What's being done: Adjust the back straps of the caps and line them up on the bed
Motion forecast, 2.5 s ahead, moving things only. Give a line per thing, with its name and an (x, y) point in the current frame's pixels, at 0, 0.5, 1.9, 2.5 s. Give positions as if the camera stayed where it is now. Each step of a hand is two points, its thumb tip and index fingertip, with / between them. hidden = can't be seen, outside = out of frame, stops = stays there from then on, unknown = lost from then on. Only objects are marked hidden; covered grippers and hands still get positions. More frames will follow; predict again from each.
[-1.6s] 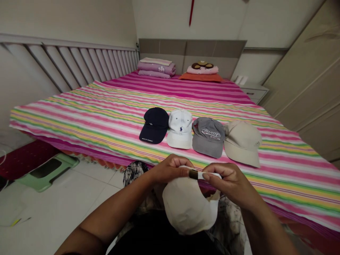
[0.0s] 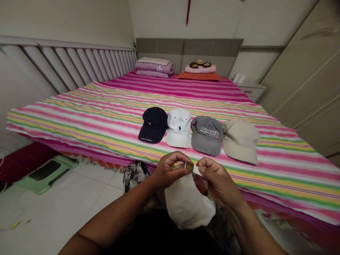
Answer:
left hand: (189, 171)/(189, 163) (183, 168)/(182, 161) (184, 169)/(182, 161) (180, 157)/(185, 162)
right hand: (198, 164)/(201, 171) (198, 164)/(192, 170) (191, 168)/(195, 175) (191, 168)/(195, 174)

